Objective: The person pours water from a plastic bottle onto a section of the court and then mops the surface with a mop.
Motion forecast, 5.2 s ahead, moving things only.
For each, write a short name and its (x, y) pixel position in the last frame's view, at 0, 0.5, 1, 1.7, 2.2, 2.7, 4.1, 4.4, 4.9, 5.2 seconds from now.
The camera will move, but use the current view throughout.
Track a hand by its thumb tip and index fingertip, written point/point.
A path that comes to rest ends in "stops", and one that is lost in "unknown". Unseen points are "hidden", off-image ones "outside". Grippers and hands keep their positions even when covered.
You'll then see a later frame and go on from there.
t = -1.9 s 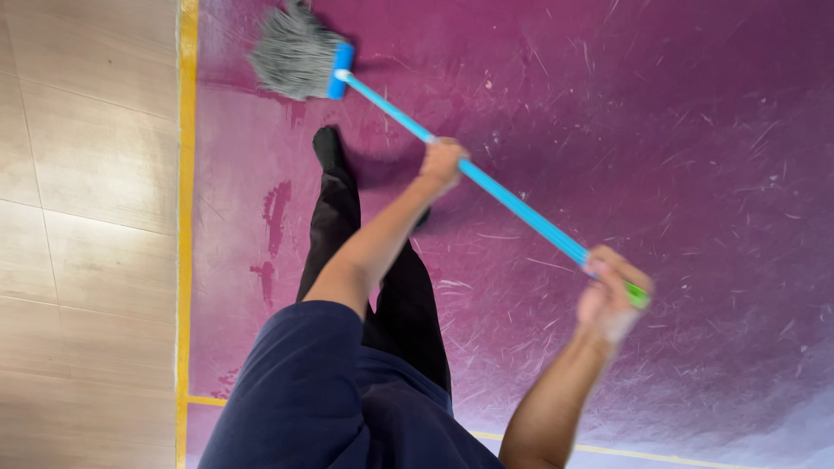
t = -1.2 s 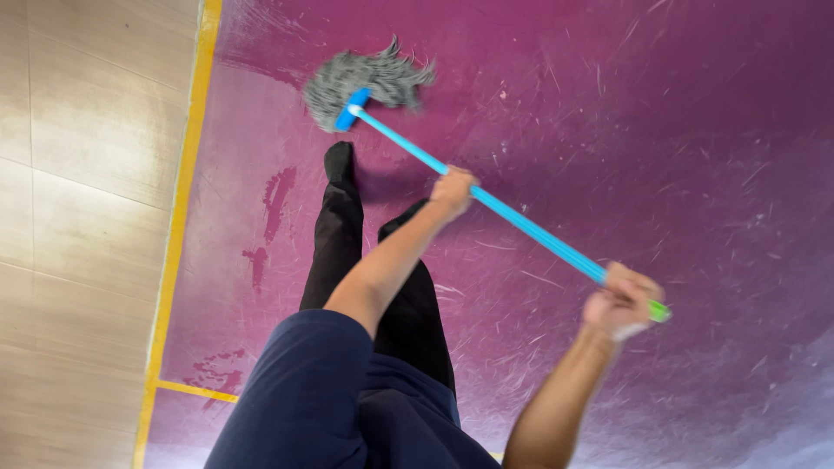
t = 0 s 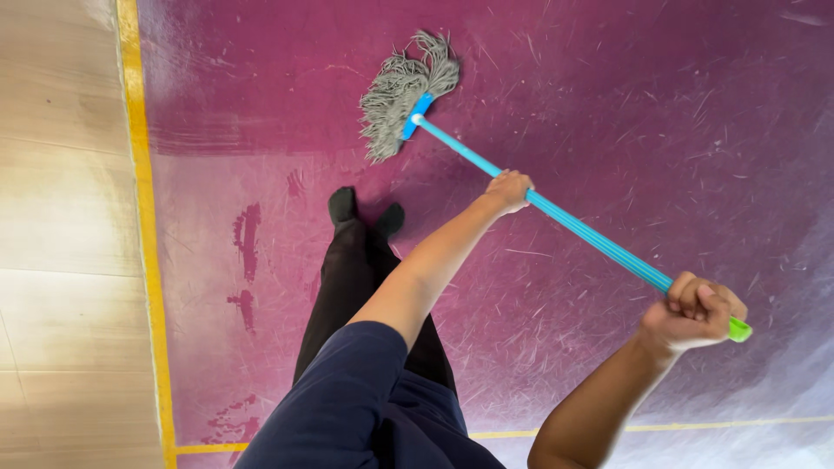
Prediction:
string mop with blue handle: (480, 162) (299, 129) (439, 112) (609, 58) (488, 195) (424, 309) (545, 100) outside outside outside
left hand: (526, 201)/(531, 196) (343, 154)/(350, 145) (461, 140)/(464, 141) (598, 105)/(599, 94) (507, 208)/(504, 208) (461, 289)/(468, 287) (550, 129)/(544, 141) (593, 76)/(584, 79) outside outside
right hand: (710, 293)/(705, 321) (465, 207)/(460, 208) (647, 165)/(641, 168) (771, 176)/(759, 202) (628, 300)/(613, 326) (550, 356)/(537, 385) (546, 209)/(549, 198) (592, 116)/(601, 96) outside outside

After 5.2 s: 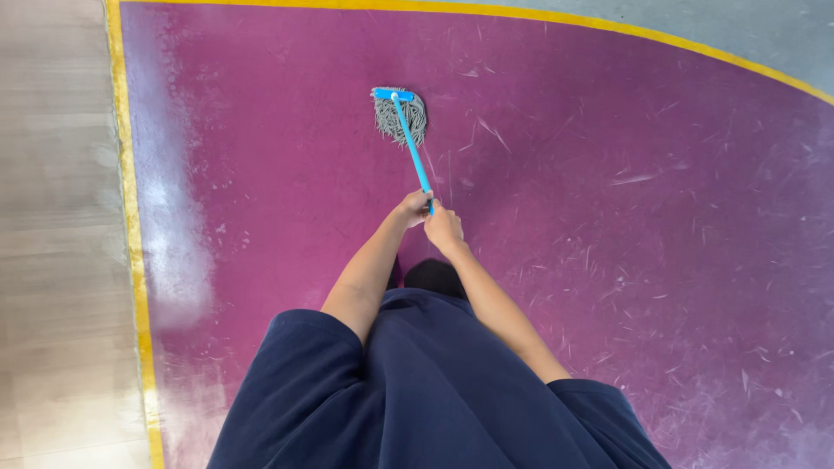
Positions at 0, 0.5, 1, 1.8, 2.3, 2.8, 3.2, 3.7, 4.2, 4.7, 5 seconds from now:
string mop with blue handle: (414, 155) (420, 34) outside outside outside outside outside (421, 66) (443, 182) (447, 284) (421, 336)
left hand: (436, 189)/(438, 193) (445, 79)/(447, 81) outside outside outside/(397, 5) outside (465, 18)/(459, 22) (454, 107)/(450, 92) (482, 204)/(474, 198) (485, 296)/(480, 294) (458, 337)/(455, 335)
right hand: (428, 215)/(432, 206) (437, 94)/(439, 86) outside outside outside outside outside (469, 84)/(464, 91) (514, 201)/(508, 208) (522, 326)/(514, 330) (491, 396)/(483, 399)

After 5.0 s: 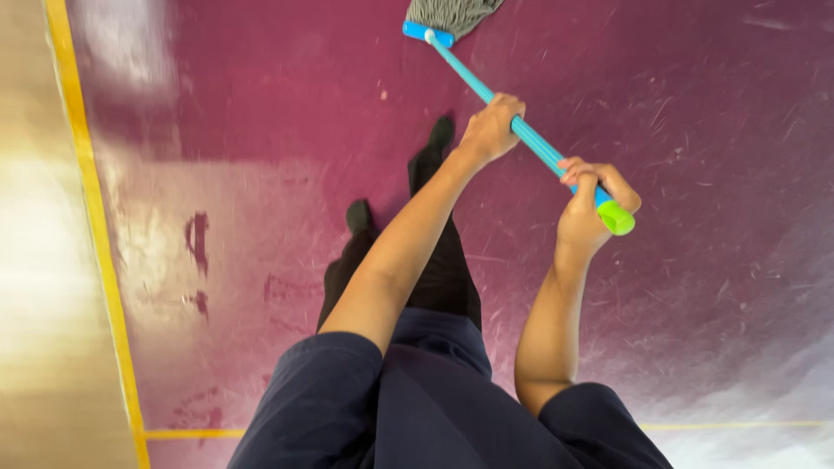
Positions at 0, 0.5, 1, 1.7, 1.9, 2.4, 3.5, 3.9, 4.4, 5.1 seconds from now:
string mop with blue handle: (482, 91) (408, 200) (460, 211) (380, 251) (303, 257) (124, 266) (290, 325) (140, 331) (246, 344) (394, 361)
left hand: (518, 128)/(516, 123) (464, 229)/(461, 220) (509, 223)/(501, 222) (437, 265)/(437, 263) (373, 261)/(374, 258) (201, 247)/(191, 236) (351, 315)/(361, 308) (201, 310)/(201, 300) (298, 317)/(299, 318) (431, 370)/(435, 362)
right hand: (584, 182)/(570, 184) (532, 274)/(531, 283) (625, 334)/(614, 358) (539, 360)/(535, 382) (449, 350)/(448, 373) (220, 335)/(222, 344) (396, 459)/outside (222, 419)/(220, 418) (334, 457)/(330, 457) outside

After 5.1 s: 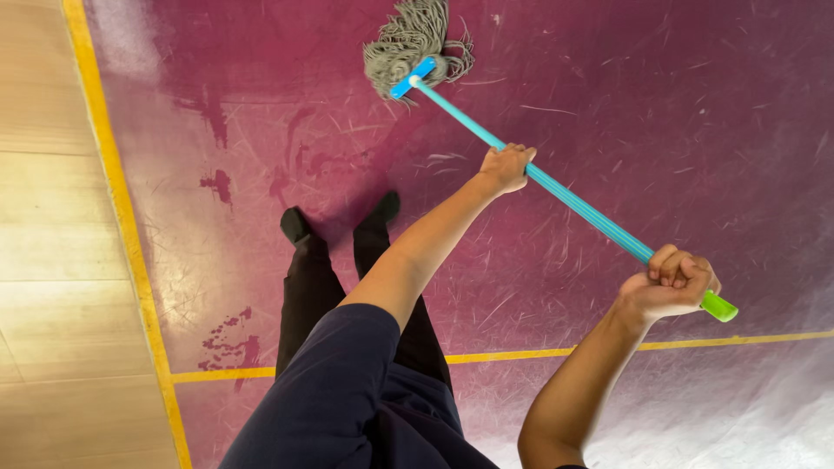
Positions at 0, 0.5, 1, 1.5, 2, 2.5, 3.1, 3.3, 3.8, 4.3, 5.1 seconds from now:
string mop with blue handle: (485, 135) (272, 144) (385, 132) (502, 153) (309, 173) (160, 193) (398, 200) (459, 213) (367, 241) (164, 265) (395, 277)
left hand: (524, 172)/(527, 163) (324, 164)/(309, 149) (434, 152)/(437, 155) (542, 185)/(544, 191) (375, 187)/(379, 186) (222, 216)/(220, 192) (448, 204)/(452, 205) (507, 227)/(509, 217) (425, 247)/(425, 244) (234, 268)/(221, 241) (443, 289)/(445, 294)
right hand: (691, 266)/(682, 290) (429, 194)/(424, 199) (582, 195)/(577, 198) (693, 251)/(694, 279) (478, 241)/(476, 243) (275, 268)/(289, 275) (598, 312)/(581, 318) (635, 345)/(622, 367) (541, 339)/(545, 355) (283, 335)/(289, 346) (487, 430)/(485, 459)

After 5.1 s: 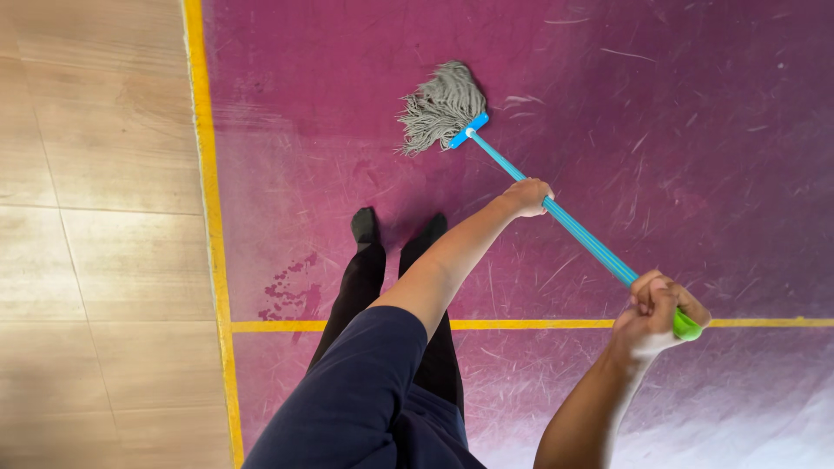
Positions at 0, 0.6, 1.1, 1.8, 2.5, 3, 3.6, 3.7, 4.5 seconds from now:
string mop with blue handle: (513, 172) (356, 177) (329, 189) (590, 163) (483, 246) (348, 267) (534, 226) (588, 229) (422, 262)
left hand: (544, 205)/(546, 210) (406, 196)/(404, 193) (356, 200)/(354, 187) (582, 184)/(595, 174) (507, 250)/(506, 248) (374, 271)/(359, 246) (552, 235)/(556, 237) (602, 244)/(611, 244) (470, 261)/(466, 261)
right hand: (660, 290)/(660, 319) (529, 242)/(525, 242) (458, 258)/(465, 269) (726, 287)/(719, 299) (650, 334)/(650, 337) (454, 321)/(461, 329) (717, 322)/(712, 328) (777, 342)/(764, 355) (611, 312)/(611, 321)

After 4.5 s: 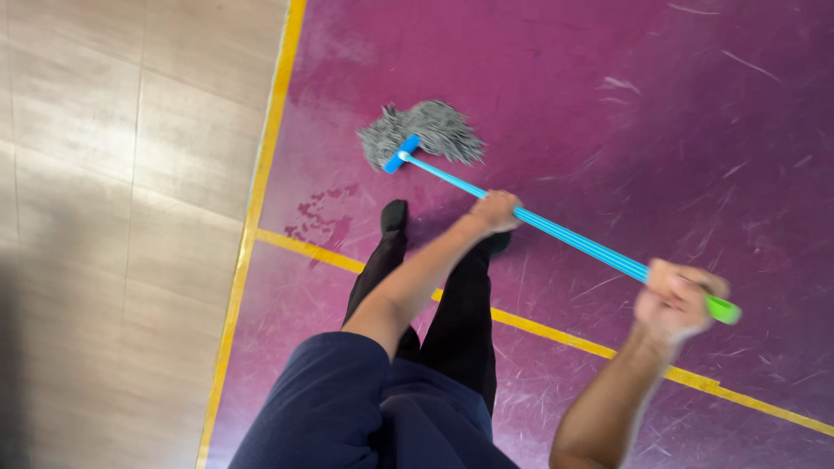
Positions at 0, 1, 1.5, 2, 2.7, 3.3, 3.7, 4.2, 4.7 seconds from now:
string mop with blue handle: (472, 189) (524, 251) (531, 271) (323, 234) (432, 303) (313, 258) (358, 279) (530, 331) (409, 321)
left hand: (520, 214)/(515, 215) (570, 273)/(576, 248) (572, 297)/(572, 296) (364, 242)/(363, 232) (470, 323)/(478, 314) (347, 269)/(347, 256) (385, 278)/(387, 275) (553, 341)/(560, 340) (445, 330)/(448, 322)
right hand: (682, 283)/(681, 292) (688, 419)/(681, 438) (736, 462)/outside (423, 339)/(421, 344) outside (423, 358)/(417, 362) (466, 390)/(462, 397) outside outside

